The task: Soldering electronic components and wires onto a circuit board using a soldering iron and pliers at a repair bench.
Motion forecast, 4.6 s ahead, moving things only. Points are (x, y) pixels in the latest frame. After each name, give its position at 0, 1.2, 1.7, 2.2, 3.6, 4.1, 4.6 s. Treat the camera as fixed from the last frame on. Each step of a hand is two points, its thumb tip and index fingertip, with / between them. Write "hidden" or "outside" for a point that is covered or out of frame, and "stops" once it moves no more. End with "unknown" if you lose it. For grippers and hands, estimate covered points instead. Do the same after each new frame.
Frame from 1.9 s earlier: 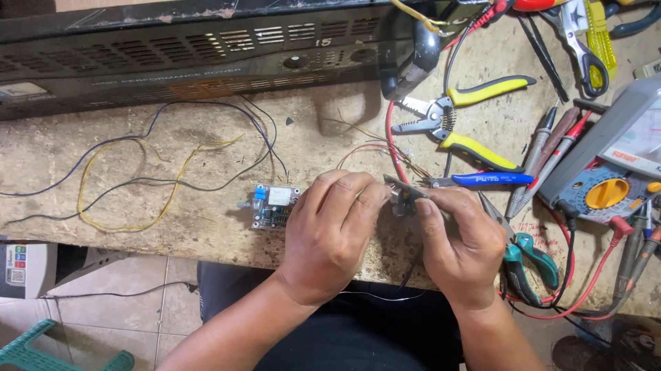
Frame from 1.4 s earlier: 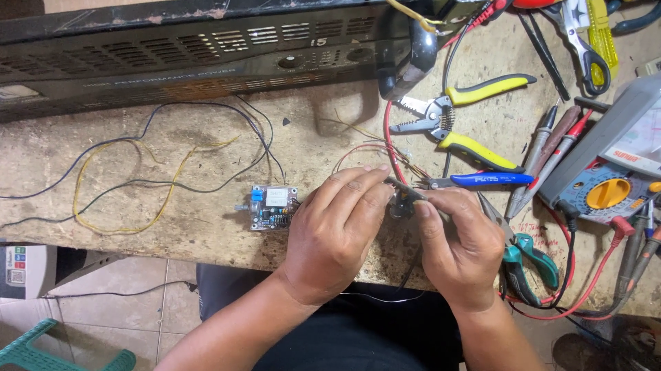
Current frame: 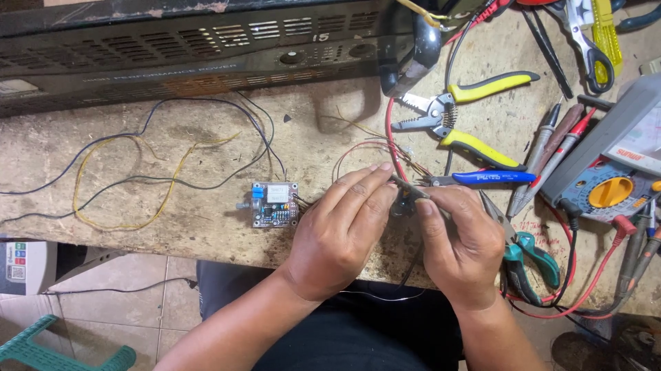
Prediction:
small narrow circuit board: (407, 193) (397, 195) (386, 197) (388, 213) (369, 200) (369, 212) (374, 215)
teal-handled needle-nose pliers: (516, 247) (516, 247) (516, 247) (513, 255) (414, 284) (411, 282) (416, 279)
left hand: (387, 203)/(393, 183) (378, 210)/(381, 199) (369, 216)/(367, 209) (366, 230)/(363, 210) (351, 210)/(356, 213) (354, 227)/(373, 208) (353, 222)/(368, 217)
right hand: (425, 204)/(424, 193) (415, 201)/(410, 187) (407, 199)/(405, 173) (503, 262)/(523, 252) (417, 303)/(415, 321) (411, 304)/(428, 322) (418, 299)/(433, 311)

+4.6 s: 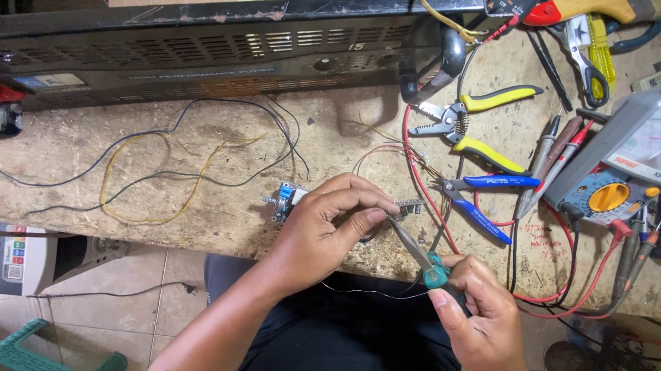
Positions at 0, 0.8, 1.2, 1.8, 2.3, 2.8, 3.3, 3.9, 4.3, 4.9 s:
small narrow circuit board: (406, 207) (388, 191) (388, 191) (388, 191) (388, 191) (388, 191) (388, 191) (408, 201) stops
teal-handled needle-nose pliers: (434, 273) (440, 267) (438, 264) (438, 263) (439, 264) (440, 265) (448, 269) (449, 280) (440, 272) (438, 270)
left hand: (384, 214)/(398, 210) (393, 222)/(388, 211) (388, 218)/(390, 206) (385, 222)/(391, 206) (385, 212)/(380, 221) (378, 208)/(378, 226) (370, 204)/(370, 200) (377, 206)/(395, 194) (383, 206)/(392, 194) (381, 210)/(392, 199)
right hand: (438, 290)/(451, 303) (444, 283)/(455, 301) (439, 282)/(451, 291) (434, 282)/(452, 289) (432, 284)/(453, 277) (433, 284)/(454, 278) (441, 292)/(462, 289) (455, 299)/(456, 311) (442, 288)/(447, 303) (440, 287)/(443, 302)

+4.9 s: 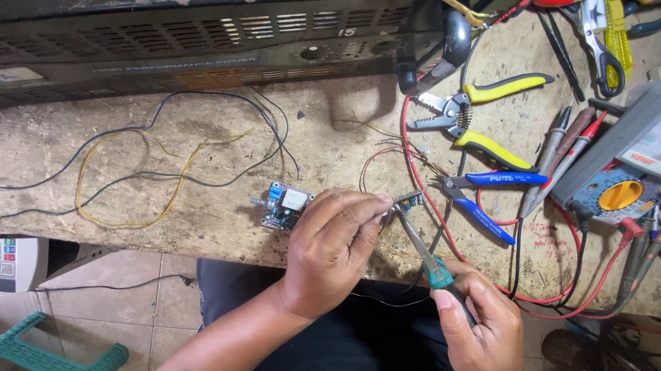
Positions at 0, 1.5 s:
left hand: (376, 214)/(389, 202) (372, 221)/(358, 204)

